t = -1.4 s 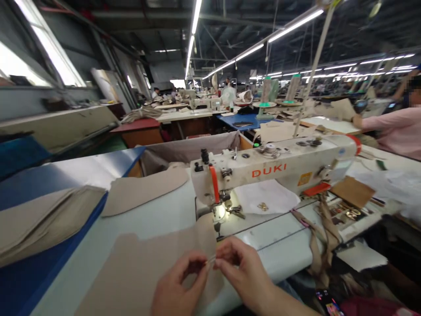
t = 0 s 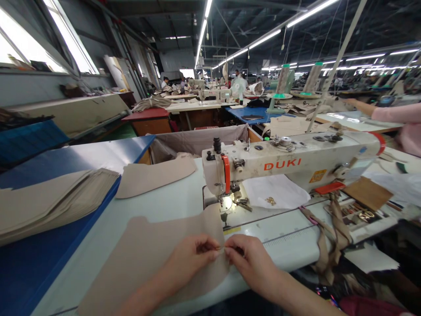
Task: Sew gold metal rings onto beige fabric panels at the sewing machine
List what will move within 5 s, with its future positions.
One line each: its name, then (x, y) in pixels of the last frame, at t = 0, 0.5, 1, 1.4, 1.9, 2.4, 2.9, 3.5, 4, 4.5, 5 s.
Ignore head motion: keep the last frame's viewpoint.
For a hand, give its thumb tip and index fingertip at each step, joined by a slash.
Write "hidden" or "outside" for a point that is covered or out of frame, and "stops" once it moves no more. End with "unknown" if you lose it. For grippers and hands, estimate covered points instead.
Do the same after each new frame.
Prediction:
beige fabric panel: (153, 256) (157, 264) (162, 264) (165, 264) (168, 263) (172, 261) (173, 260) (174, 258) (175, 256) (172, 255) (173, 249)
gold metal ring: (218, 250) (216, 223) (219, 221) (220, 218) hidden hidden hidden hidden hidden hidden hidden
small beige fabric tab: (222, 250) (220, 223) (221, 221) (222, 218) hidden hidden hidden hidden hidden hidden hidden
left hand: (218, 246)/(221, 247) (215, 235)/(215, 212) (218, 223)/(220, 228) (218, 222)/(220, 229) (218, 221)/(221, 226) (218, 220)/(222, 226) (220, 221)/(222, 226) (221, 220)/(222, 224) (220, 221)/(222, 224) (220, 221)/(223, 224) (219, 217)/(224, 218)
right hand: (228, 250)/(224, 260) (225, 226)/(223, 230) (223, 224)/(221, 227) (224, 220)/(221, 225) (236, 259)/(229, 252) (238, 273)/(235, 268) (221, 251)/(222, 250) (222, 251)/(223, 251) (222, 251)/(222, 251) (222, 234)/(222, 233) (223, 228)/(224, 229)

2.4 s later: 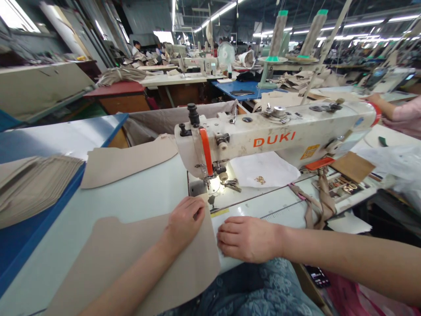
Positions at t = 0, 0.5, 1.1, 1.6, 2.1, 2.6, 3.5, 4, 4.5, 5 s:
beige fabric panel: (139, 262) (141, 259) (142, 258) (142, 256) (140, 257) (142, 250) (151, 230) (152, 230) (149, 238) (148, 234)
left hand: (202, 205)/(207, 210) (205, 206)/(207, 211) (206, 205)/(208, 208) (205, 205)/(208, 208) (205, 206)/(208, 208) (204, 201)/(209, 202) (206, 187)/(210, 189) (206, 186)/(209, 188) (205, 192)/(208, 188) (205, 195)/(208, 189)
right hand: (225, 255)/(222, 250) (207, 235)/(209, 234) (208, 235)/(209, 235) (208, 235)/(209, 235) (208, 218)/(208, 217) (209, 212)/(211, 212) (212, 197)/(211, 197) (212, 198)/(210, 197) (211, 204)/(211, 204) (211, 203)/(211, 204)

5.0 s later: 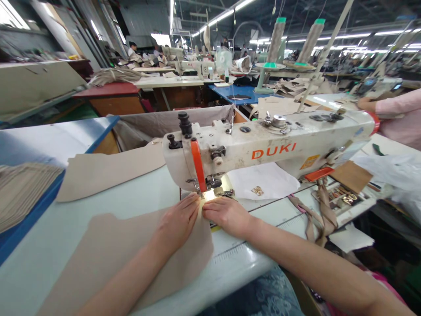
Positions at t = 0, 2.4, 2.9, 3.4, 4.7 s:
beige fabric panel: (132, 259) (88, 170) (100, 172) stops
beige fabric panel: (5, 176) (5, 176) hidden hidden outside
left hand: (199, 208)/(202, 200) (144, 166)/(142, 152) (9, 181)/outside outside unknown
right hand: (205, 218)/(206, 219) (197, 251)/(188, 247) unknown

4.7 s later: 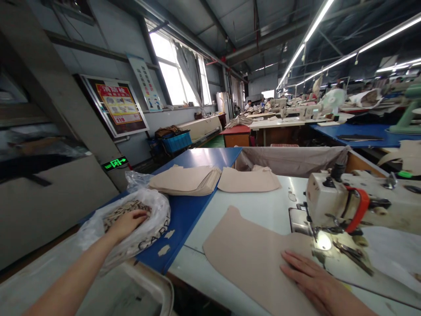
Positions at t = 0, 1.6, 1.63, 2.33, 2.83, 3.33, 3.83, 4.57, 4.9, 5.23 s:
beige fabric panel: (260, 259) (266, 243) stops
gold metal ring: hidden hidden hidden (416, 257) (405, 274) (354, 273) (347, 277) (325, 275) (324, 279) (318, 280)
small beige fabric tab: hidden hidden hidden hidden (290, 230) (336, 263) (332, 268) (315, 270) (317, 277) (316, 282)
right hand: (299, 287)/(281, 269) (405, 272)/(383, 259) (418, 269)/(395, 256) outside/(410, 261) (408, 276)/(399, 268) (358, 275)/(353, 270) (350, 275)/(343, 271) (327, 274)/(321, 273) (325, 276)/(322, 277) (318, 290)/(319, 282)

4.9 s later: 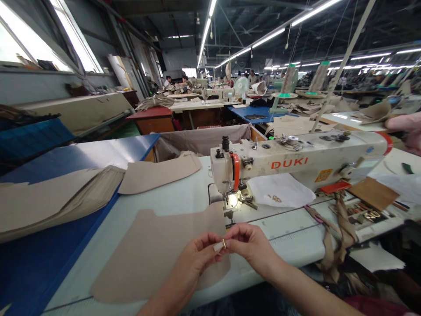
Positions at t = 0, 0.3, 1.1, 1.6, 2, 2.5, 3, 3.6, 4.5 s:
beige fabric panel: (159, 250) (159, 250) (159, 250) (159, 250) (159, 250) (168, 261) (169, 263) (172, 259) (175, 253)
gold metal ring: (224, 245) (220, 248) (223, 245) (223, 248) (224, 240) (216, 218) (220, 216) hidden hidden
small beige fabric tab: (218, 247) (218, 251) (226, 244) (226, 248) (229, 239) (221, 217) (223, 216) hidden hidden
left hand: (227, 245)/(223, 245) (222, 254)/(216, 254) (226, 250)/(218, 246) (224, 250)/(221, 251) (215, 224)/(216, 213) (216, 232)/(216, 212) (220, 216)/(223, 222) stops
right hand: (222, 243)/(224, 243) (219, 258)/(221, 249) (230, 249)/(229, 252) (228, 247)/(227, 250) (234, 239)/(233, 244) (224, 220)/(224, 221) (225, 218)/(225, 221) (238, 237)/(236, 240) (227, 243)/(227, 243)

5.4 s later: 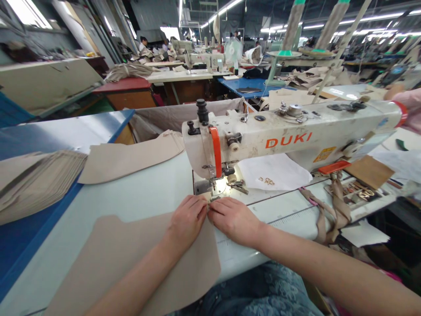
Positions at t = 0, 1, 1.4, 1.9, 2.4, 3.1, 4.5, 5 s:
beige fabric panel: (139, 261) (156, 231) (156, 229) (158, 224) (156, 232) (153, 232) (152, 231) (122, 277)
left hand: (208, 204)/(210, 209) (213, 188)/(216, 190) (213, 188)/(217, 191) (212, 188)/(216, 189) (211, 189)/(215, 188) (209, 195)/(214, 189) (209, 193)/(212, 188) (188, 264)/(188, 229)
right hand: (210, 219)/(210, 217) (217, 201)/(217, 200) (217, 199)/(216, 199) (216, 197)/(217, 199) (217, 199)/(216, 199) (215, 205)/(216, 205) (215, 205)/(215, 204) (204, 234)/(201, 232)

